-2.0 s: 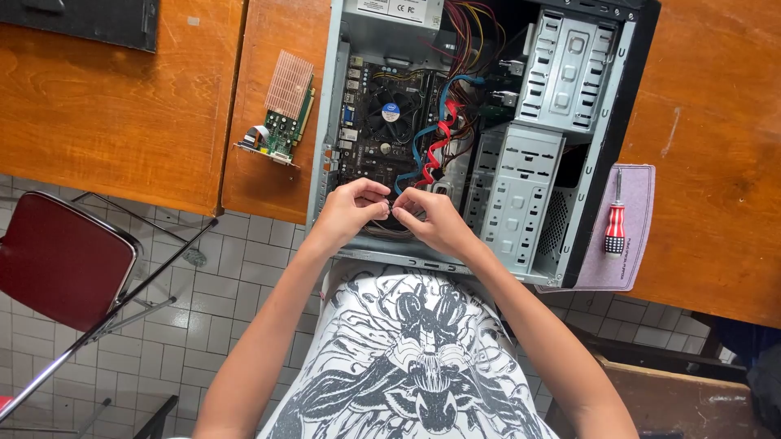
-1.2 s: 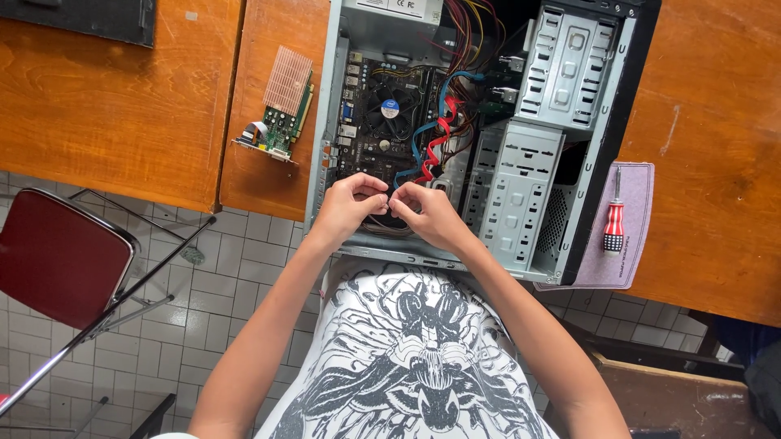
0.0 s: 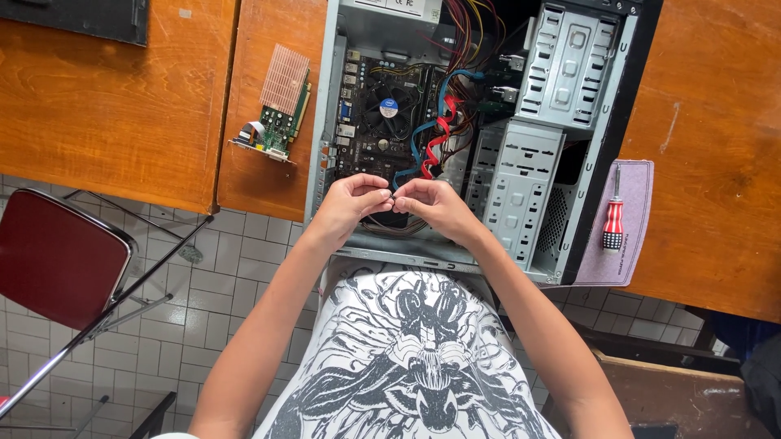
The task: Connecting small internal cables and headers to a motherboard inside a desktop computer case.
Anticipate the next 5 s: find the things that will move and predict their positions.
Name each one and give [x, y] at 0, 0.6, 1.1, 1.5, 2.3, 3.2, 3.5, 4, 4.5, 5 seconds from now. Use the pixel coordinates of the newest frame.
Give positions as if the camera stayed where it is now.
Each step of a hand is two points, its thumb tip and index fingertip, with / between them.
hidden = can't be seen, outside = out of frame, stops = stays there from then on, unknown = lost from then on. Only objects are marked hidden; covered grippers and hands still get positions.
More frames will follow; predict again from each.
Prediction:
left hand: [389, 194]/[388, 184] [390, 197]/[391, 186] [396, 194]/[398, 181] [383, 203]/[384, 193] [389, 188]/[384, 185] [395, 129]/[399, 128] [318, 96]/[310, 80] [323, 111]/[314, 96] stops
right hand: [393, 203]/[390, 199] [392, 199]/[390, 199] [399, 194]/[397, 197] [407, 202]/[408, 200] [402, 210]/[401, 206] [390, 199]/[389, 194] [390, 198]/[397, 200] [393, 195]/[393, 202] stops

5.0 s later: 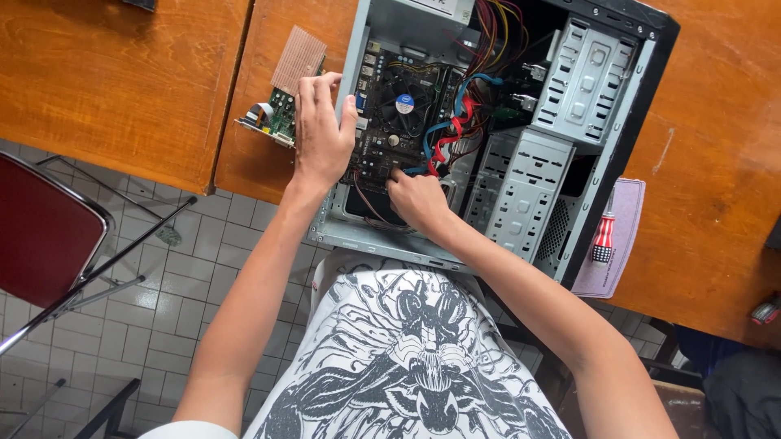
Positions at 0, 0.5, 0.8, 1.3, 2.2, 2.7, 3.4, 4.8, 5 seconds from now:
left hand: [349, 96]/[341, 80] [353, 108]/[355, 92] [375, 194]/[387, 181] [385, 188]/[384, 187] [386, 183]/[390, 181] [393, 184]/[398, 178] [396, 184]/[397, 182] [350, 125]/[344, 99] [349, 139]/[327, 99]

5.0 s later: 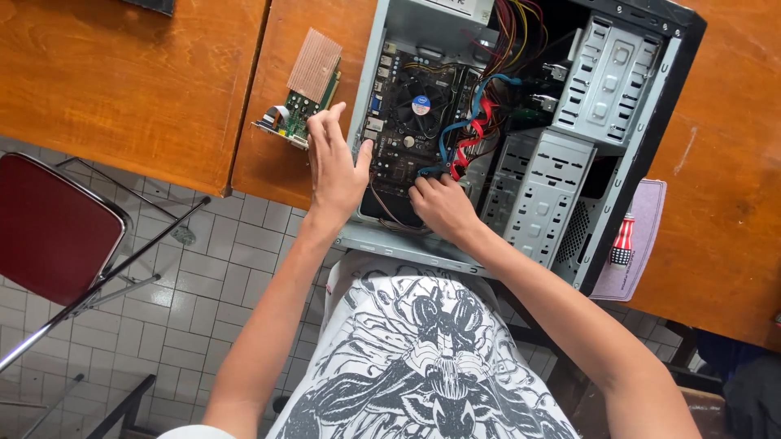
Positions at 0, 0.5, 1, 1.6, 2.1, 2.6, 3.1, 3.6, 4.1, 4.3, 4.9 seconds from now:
left hand: [367, 142]/[345, 103] [366, 136]/[348, 100] [366, 136]/[351, 102] [363, 136]/[351, 104] [365, 139]/[354, 106] [364, 141]/[355, 111] stops
right hand: [414, 197]/[416, 191] [410, 198]/[411, 190] [408, 194]/[407, 190] [408, 199]/[407, 192] [404, 199]/[404, 203] [409, 200]/[404, 192] [407, 200]/[402, 199] [411, 202]/[412, 196] [418, 169]/[413, 165] [415, 175]/[409, 174] [410, 190]/[408, 184]

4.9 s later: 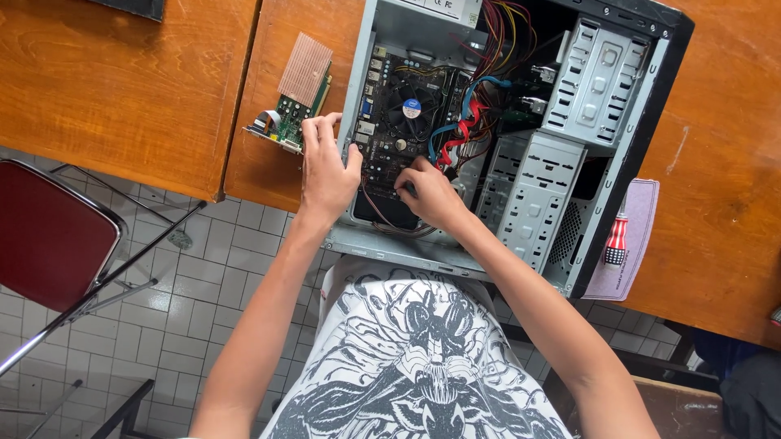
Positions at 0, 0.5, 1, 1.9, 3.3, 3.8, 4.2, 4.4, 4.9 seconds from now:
bundle of thin header wires with small black connectors: [404, 202] [401, 203] [393, 204] [394, 204] [437, 208] [448, 214] [440, 216] [431, 217] [408, 217]
left hand: [352, 147]/[343, 116] [353, 146]/[343, 116] [353, 148]/[343, 118] [353, 149]/[343, 117] [391, 223]/[390, 225] [400, 233]/[414, 225] [392, 227]/[396, 227] [394, 232]/[397, 229] [390, 233]/[389, 225]
right hand: [400, 193]/[399, 187] [404, 198]/[402, 196] [401, 196]/[398, 194] [398, 198]/[398, 191] [478, 182]/[473, 177] [478, 182]/[472, 174] [470, 181]/[466, 175] [456, 189]/[451, 184] [410, 189]/[408, 187]

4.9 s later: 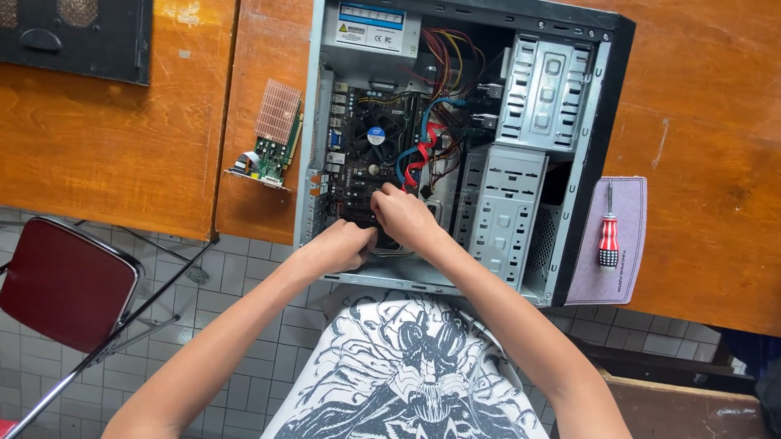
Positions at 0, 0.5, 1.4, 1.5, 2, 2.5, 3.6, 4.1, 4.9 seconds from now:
bundle of thin header wires with small black connectors: [382, 239] [368, 241] [371, 244] [370, 244] [396, 241] [419, 230] [403, 238] stops
left hand: [365, 256]/[365, 248] [345, 248]/[345, 245] [357, 259]/[357, 259] [357, 261]/[357, 259] [395, 272]/[395, 263] [407, 232]/[411, 228] [389, 255]/[396, 239] stops
right hand: [380, 212]/[379, 210] [380, 211]/[377, 212] [373, 216]/[369, 216] [372, 216]/[368, 218] [406, 224]/[396, 216] [431, 227]/[429, 222] [413, 233]/[411, 227] [418, 219]/[416, 210] [413, 225]/[413, 221]

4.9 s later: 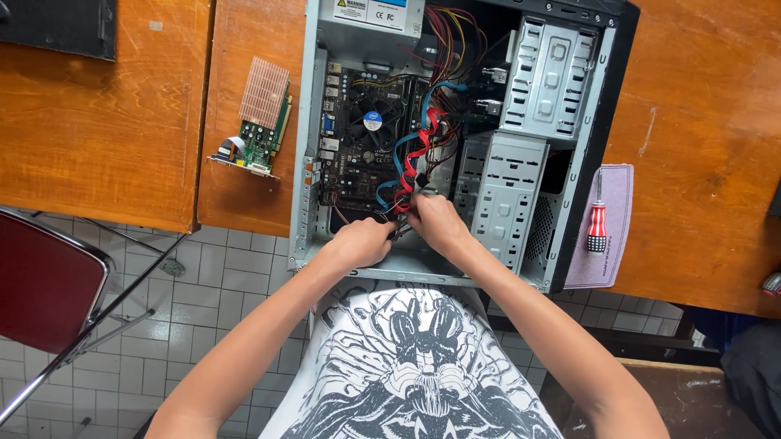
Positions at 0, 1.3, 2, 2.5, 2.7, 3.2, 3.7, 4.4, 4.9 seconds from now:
bundle of thin header wires with small black connectors: [402, 227] [399, 228] [386, 235] [386, 236] [389, 234] [391, 234] [396, 231] [391, 231] [389, 234]
left hand: [388, 242]/[394, 227] [387, 241]/[392, 228] [353, 219]/[357, 218] [361, 241]/[359, 241] [365, 244]/[361, 246] [370, 245]/[367, 246] [379, 244]/[378, 243] [367, 243]/[363, 240] [370, 236]/[367, 241]

